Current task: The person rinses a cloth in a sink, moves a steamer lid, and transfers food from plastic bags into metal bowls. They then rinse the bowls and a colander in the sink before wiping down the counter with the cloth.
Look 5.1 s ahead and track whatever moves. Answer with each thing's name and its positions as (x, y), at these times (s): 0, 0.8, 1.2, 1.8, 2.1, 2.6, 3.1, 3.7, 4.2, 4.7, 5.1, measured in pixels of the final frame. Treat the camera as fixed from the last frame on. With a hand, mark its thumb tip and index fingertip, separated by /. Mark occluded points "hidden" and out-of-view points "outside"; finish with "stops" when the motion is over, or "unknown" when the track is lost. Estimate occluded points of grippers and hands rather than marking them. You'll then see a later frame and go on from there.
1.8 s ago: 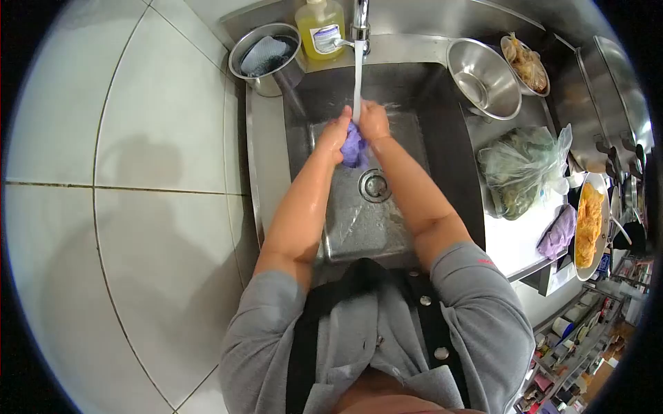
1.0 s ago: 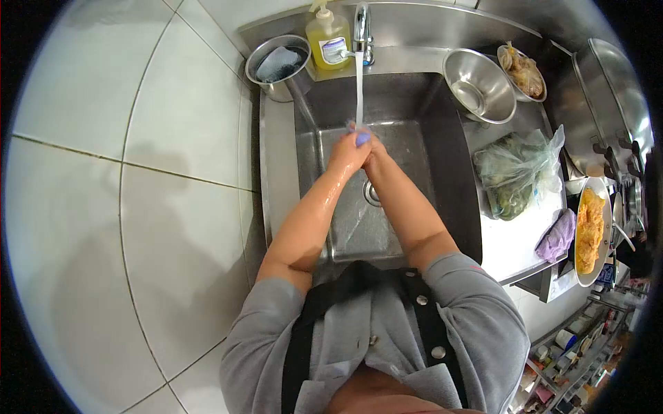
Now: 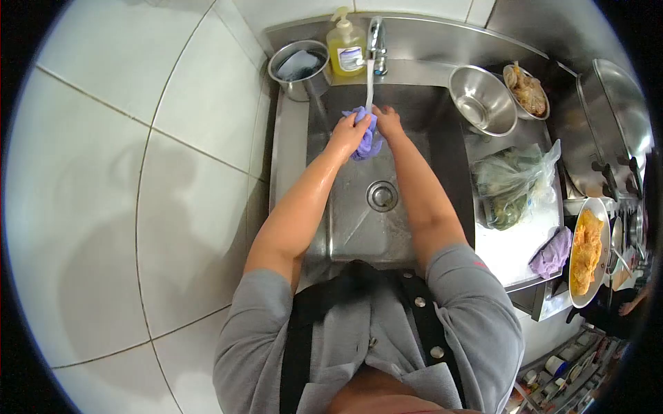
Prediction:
blue-violet cloth: (365, 137) (362, 118) (363, 122) (362, 134) (383, 154) (386, 174) (362, 184) (395, 214) (377, 209) (387, 216) (551, 206)
left hand: (368, 118)/(366, 120) (370, 84)/(368, 85) (350, 105)/(358, 113) (340, 122)/(368, 124) (380, 147)/(392, 150) (401, 180)/(401, 181) (379, 200)/(382, 204) (408, 231)/(403, 227) (370, 207)/(374, 199) (305, 144)/(295, 129) (306, 205)/(295, 200)
right hand: (371, 106)/(377, 112) (347, 140)/(350, 117) (357, 127)/(367, 108) (359, 139)/(367, 125) (394, 142)/(397, 125) (374, 161)/(378, 158) (395, 217)/(391, 177) (407, 229)/(401, 218) (362, 229)/(365, 233) (394, 248)/(405, 226) (555, 236)/(581, 231)

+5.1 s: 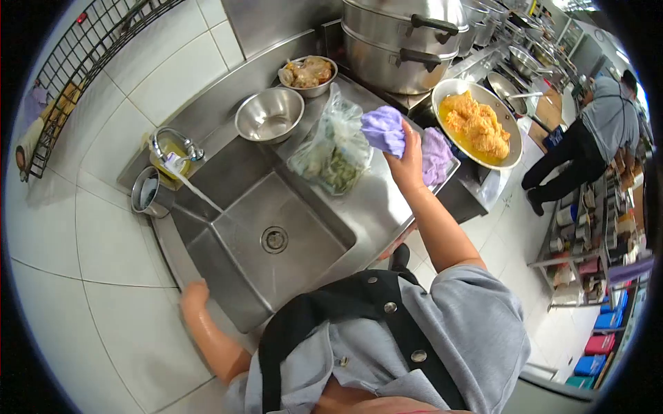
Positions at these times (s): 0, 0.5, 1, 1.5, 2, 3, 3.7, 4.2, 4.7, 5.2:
blue-violet cloth: (384, 130) (385, 152) stops
left hand: (204, 283)/(198, 285) (451, 32)/(447, 15) (455, 28)/(438, 15) (462, 12)/(441, 1) (452, 33)/(441, 23) (460, 30)/(449, 22) (454, 28)/(447, 22) stops
right hand: (387, 149)/(403, 120) (433, 154)/(424, 136) (474, 154)/(469, 150) (471, 161)/(466, 159) (472, 173)/(465, 171) (502, 197)/(500, 197) (504, 167)/(504, 166) stops

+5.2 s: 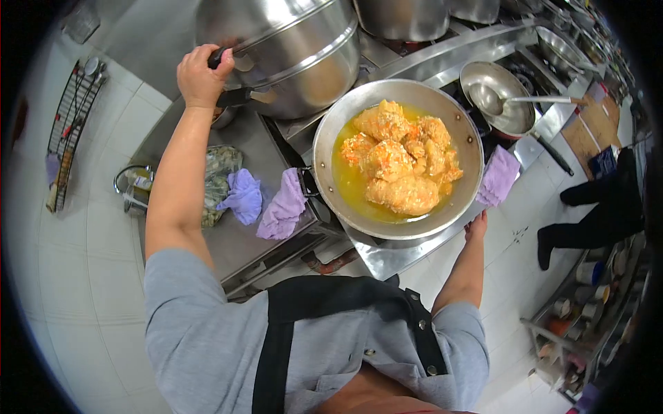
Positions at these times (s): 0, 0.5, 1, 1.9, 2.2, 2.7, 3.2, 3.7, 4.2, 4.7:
domed steamer lid with upper tier: (271, 26) (257, 30) (260, 15) (271, 21) stops
left hand: (230, 50)/(217, 49) (234, 52)/(217, 47) (232, 50)/(210, 41) (236, 151)/(221, 127) (254, 214)/(246, 197) (148, 196)/(150, 192) (152, 175)/(152, 176) (161, 178)/(152, 174) (193, 183)/(193, 173) (171, 129)/(179, 123)
right hand: (477, 213)/(483, 207) (479, 210)/(483, 206) (478, 210)/(482, 206) (422, 309)/(426, 308) (386, 297)/(395, 295) (218, 244)/(209, 234) (228, 244)/(220, 236) (227, 246)/(222, 238) (228, 250)/(221, 242) (316, 286)/(315, 281)

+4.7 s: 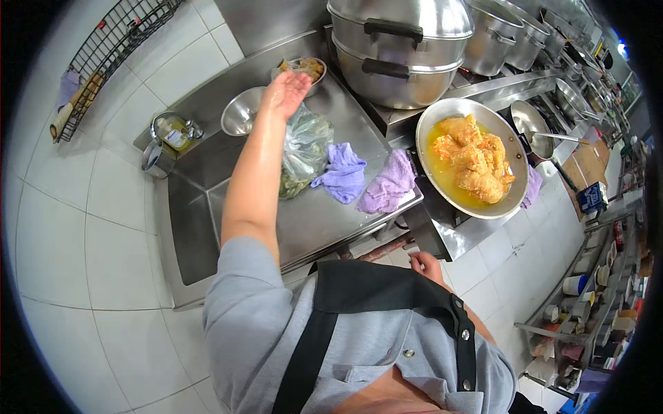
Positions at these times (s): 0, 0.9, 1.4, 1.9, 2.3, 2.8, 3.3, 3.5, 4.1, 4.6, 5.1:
left hand: (290, 71)/(296, 71) (313, 88)/(310, 80) (302, 82)/(310, 91) (318, 60)/(302, 67) (587, 326)/(590, 328) (549, 371)/(549, 370) (544, 405)/(545, 404) (554, 409)/(555, 408) unknown
right hand: (412, 260)/(410, 256) (430, 322)/(431, 320) (431, 322)/(431, 319) (441, 339)/(442, 335) (513, 373)/(513, 368) (524, 410)/(524, 406) outside outside outside (561, 409)/(560, 407) (588, 375)/(588, 373)

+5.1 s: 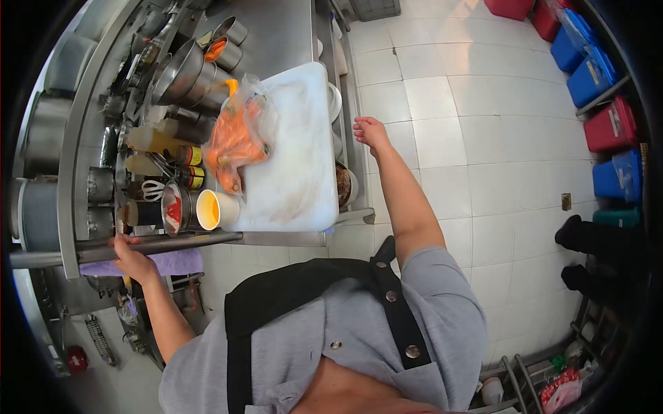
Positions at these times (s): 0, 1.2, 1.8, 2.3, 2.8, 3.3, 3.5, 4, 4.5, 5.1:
straight-sided steel pot: hidden hidden (376, 72) (296, 138) (218, 270) (168, 311) (161, 310) (159, 324) (159, 335) (151, 342)
small plastic bag of tan food: hidden hidden (387, 73) (300, 133) (217, 262) (170, 306) (164, 307) (172, 323) (153, 335) (141, 342)
left hand: (118, 236)/(127, 240) (121, 236)/(129, 241) (124, 235)/(133, 241) (127, 236)/(137, 241) (155, 273)/(147, 257) (168, 319)/(167, 316) (164, 319)/(163, 320) (164, 333)/(163, 336) (163, 344)/(162, 346) (156, 349)/(155, 351)
right hand: (359, 122)/(355, 120) (308, 129)/(310, 131) (399, 80)/(401, 86) (344, 118)/(354, 126) (221, 251)/(232, 251) (162, 299)/(166, 297) (150, 310)/(141, 307) (172, 323)/(170, 330) (148, 334)/(148, 336) (136, 339)/(137, 342)

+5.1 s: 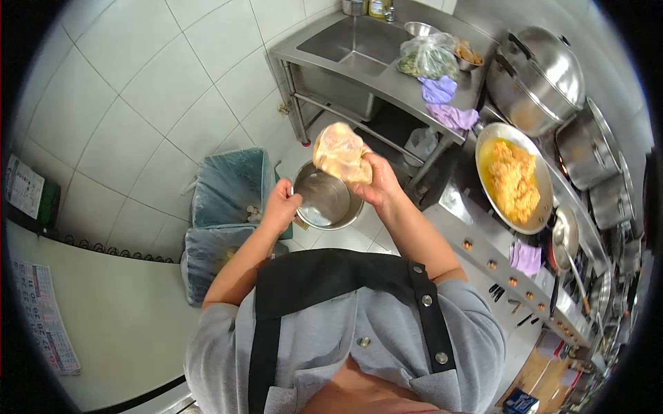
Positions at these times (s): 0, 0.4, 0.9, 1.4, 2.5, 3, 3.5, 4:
straight-sided steel pot: (327, 195) (322, 78) (348, 26) (356, 29) (365, 27) (369, 28) (363, 15) (359, 15)
small plastic bag of tan food: (342, 154) (399, 70) stops
left hand: (299, 198)/(293, 195) (298, 83)/(295, 81) (331, 26)/(329, 24) (342, 28)/(340, 27) (354, 25)/(353, 24) (365, 22)/(361, 23) (358, 19)/(358, 18) (350, 19)/(349, 19)
right hand: (359, 154)/(347, 138) (410, 69)/(399, 64) (399, 74)/(396, 73) (376, 18)/(378, 12) (365, 35)/(367, 32) (365, 45)/(369, 45) (360, 21)/(360, 19) (352, 66)/(352, 67)

